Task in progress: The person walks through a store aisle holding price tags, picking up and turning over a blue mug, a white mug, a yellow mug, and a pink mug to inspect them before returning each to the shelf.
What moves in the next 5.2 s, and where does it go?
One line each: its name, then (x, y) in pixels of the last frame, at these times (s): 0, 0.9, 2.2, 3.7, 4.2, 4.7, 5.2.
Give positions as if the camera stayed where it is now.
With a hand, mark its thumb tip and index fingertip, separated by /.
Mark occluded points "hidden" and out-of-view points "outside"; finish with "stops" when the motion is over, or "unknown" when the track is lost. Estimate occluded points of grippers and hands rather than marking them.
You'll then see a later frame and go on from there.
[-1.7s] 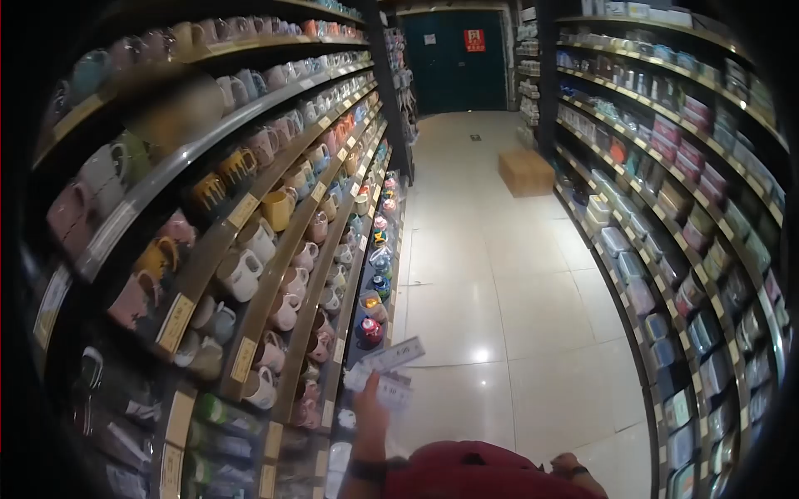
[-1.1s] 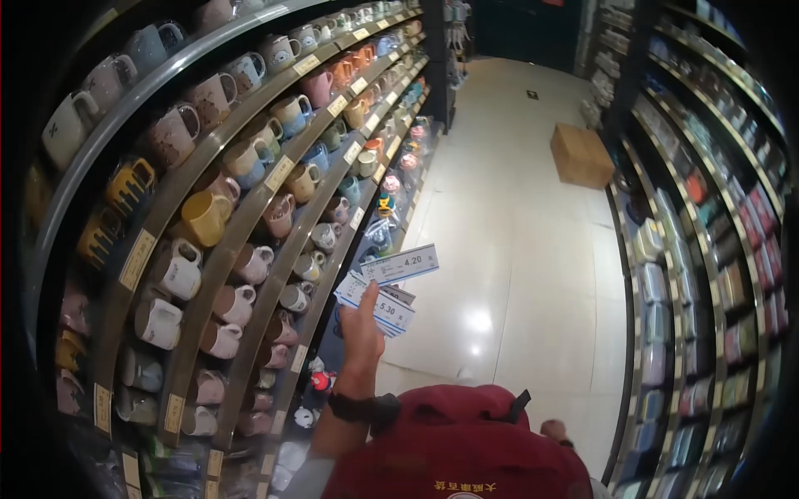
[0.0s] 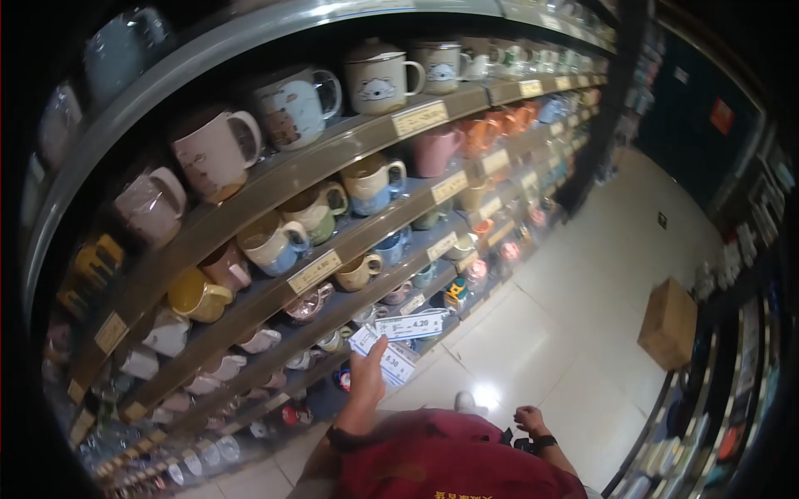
bunch of price tags: (395, 344) (346, 398) (348, 378) (350, 378) (344, 398) (346, 403) (336, 402)
small blue mug: (392, 246) (392, 246) (435, 274) (434, 260) (410, 241) (399, 248) (399, 247)
left hand: (383, 341)/(378, 329) (339, 409)/(329, 404) (338, 384)/(328, 376) (342, 391)/(333, 383) (337, 410)/(325, 402) (339, 413)/(329, 410) (331, 411)/(319, 406)
right hand: (518, 410)/(516, 411) (412, 231)/(409, 218) (463, 269)/(463, 277) (464, 257)/(462, 265) (433, 231)/(435, 227) (418, 227)/(423, 227) (403, 200)/(397, 190)

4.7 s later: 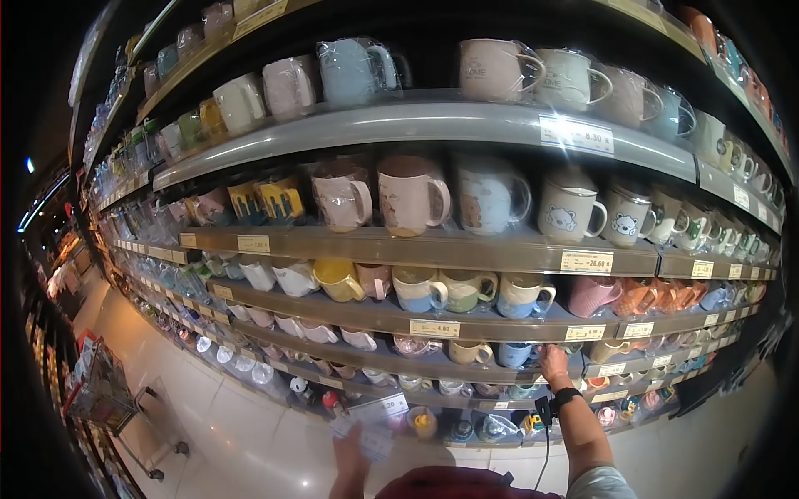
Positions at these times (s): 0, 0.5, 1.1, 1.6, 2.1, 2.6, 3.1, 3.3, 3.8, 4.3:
bunch of price tags: (371, 424) (365, 418) (330, 431) (363, 414) (389, 410) (375, 413) (372, 413) (363, 411) (327, 432) (316, 427)
pale blue cartoon mug: (487, 197) (487, 197) (479, 187) (501, 318) (529, 335) (514, 335) (516, 315) (541, 265) (485, 194) (474, 196)
left hand: (358, 425)/(355, 417) (355, 419)/(352, 409) (322, 437)/(322, 429) (349, 421)/(348, 413) (378, 411)/(374, 399) (360, 416)/(361, 407) (361, 414)/(360, 402) (350, 414)/(348, 403) (315, 435)/(312, 428) (303, 433)/(309, 430)
right hand: (541, 349)/(545, 352) (524, 326)/(526, 315) (515, 194)/(524, 193) (540, 338)/(525, 327) (572, 358)/(557, 340) (554, 356)/(541, 338) (559, 338)/(559, 316) (578, 290)/(594, 256) (524, 203)/(525, 173) (509, 213)/(509, 189)

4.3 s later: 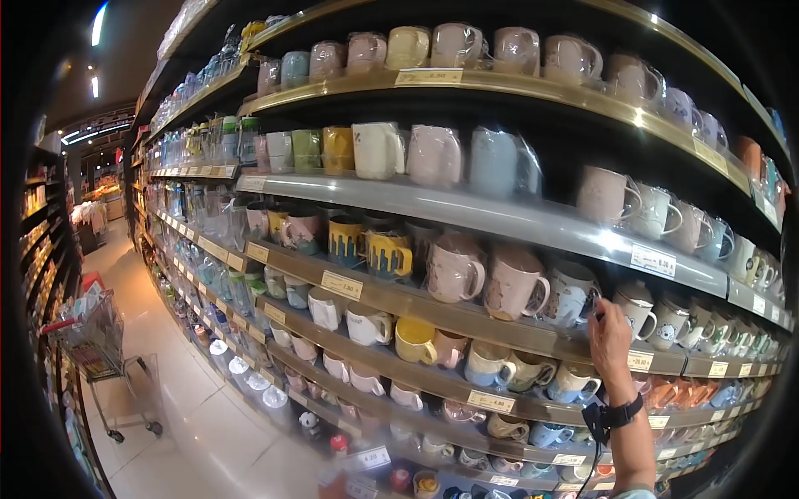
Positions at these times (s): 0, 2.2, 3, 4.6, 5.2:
bunch of price tags: (360, 470) hidden (226, 383) (210, 389) (205, 390)
cream mug with dark emblem: (377, 151) hidden (321, 319) (360, 136) (342, 154)

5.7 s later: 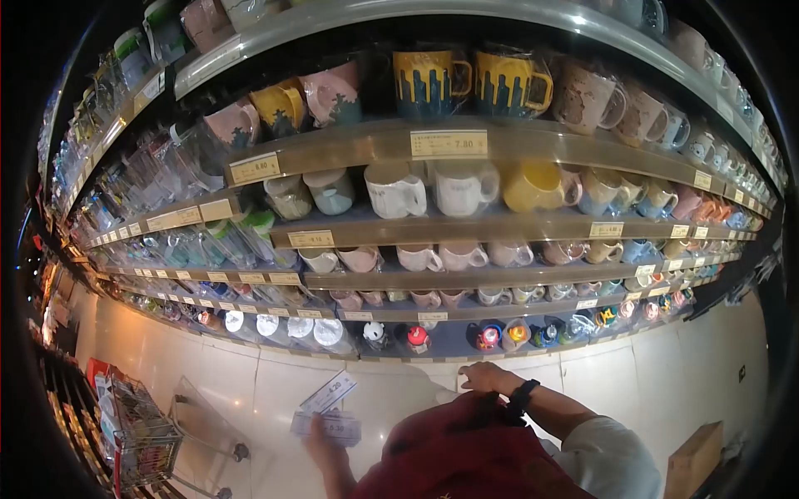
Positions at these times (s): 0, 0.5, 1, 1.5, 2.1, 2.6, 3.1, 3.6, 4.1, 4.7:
bunch of price tags: (327, 410) (325, 414) (317, 415) (341, 389) (342, 396) stops
white mug with printed text: (395, 191) (392, 193) (411, 227) (467, 288) (476, 290) (473, 271) (466, 274) (462, 274) stops
left hand: (314, 415)/(317, 408) (314, 419)/(316, 411) (305, 421)/(309, 413) (329, 394)/(330, 386) stops
right hand: (462, 389)/(460, 376) (419, 214)/(423, 189) (452, 223)/(455, 198) (527, 282)/(528, 247) (536, 283)/(534, 248) (524, 277)/(510, 257) (515, 288)/(493, 268) (510, 289)/(489, 266) (506, 289)/(485, 267) (507, 284)/(492, 264)

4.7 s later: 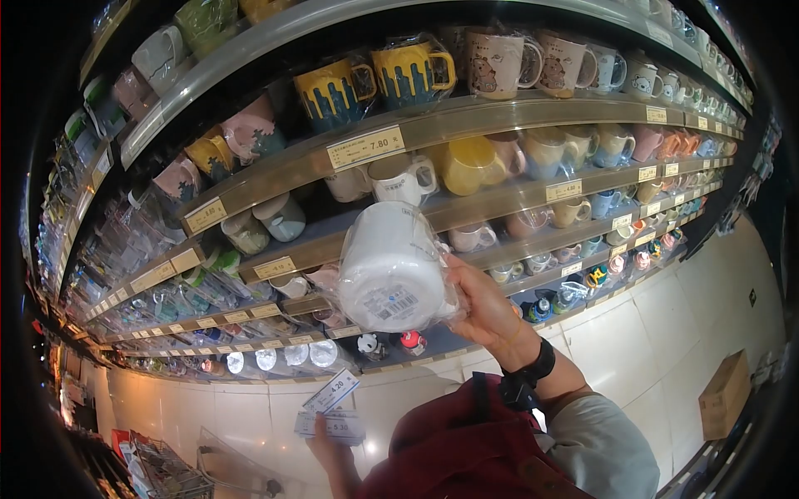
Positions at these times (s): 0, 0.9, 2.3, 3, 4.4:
bunch of price tags: (331, 409) (332, 408) (336, 410) (309, 399) (294, 425)
white mug with printed text: (392, 271) (412, 258) (409, 259) (428, 257) (315, 209)
left hand: (317, 416)/(319, 408) (318, 415)/(319, 406) (323, 416)/(324, 408) (299, 408)/(295, 396) (283, 432)/(279, 424)
right hand: (442, 271)/(423, 254) (464, 271)/(437, 269) (452, 279)/(435, 257) (462, 277)/(442, 267) (351, 214)/(339, 194)

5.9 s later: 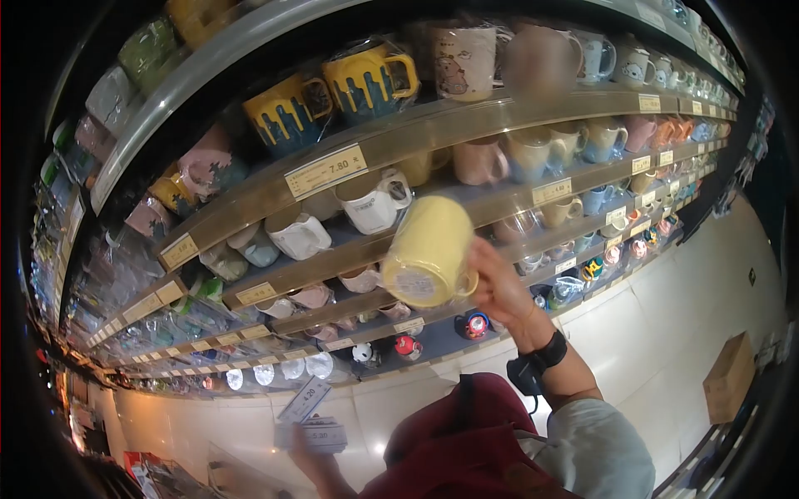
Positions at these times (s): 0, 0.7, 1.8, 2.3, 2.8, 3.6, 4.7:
bunch of price tags: (310, 419) (310, 416) (312, 427) (310, 429) (311, 444) (314, 439) (309, 448)
yellow mug: (428, 252) (430, 283) (463, 184) (444, 176) stops
pale pink mug: (358, 279) (358, 279) (358, 279) (358, 279) (355, 281) (334, 323) (348, 319)
left hand: (294, 427)/(295, 415) (297, 424)/(296, 413) (299, 434)/(296, 423) (297, 437)/(297, 429) (301, 453)/(299, 444) (303, 448)/(301, 439) (298, 455)/(297, 446)
right hand: (476, 252)/(470, 241) (476, 297)/(459, 277) (494, 194)/(484, 175) (462, 209)/(455, 186) (375, 293)/(369, 279) (391, 307)/(374, 300) (380, 309)/(368, 301)

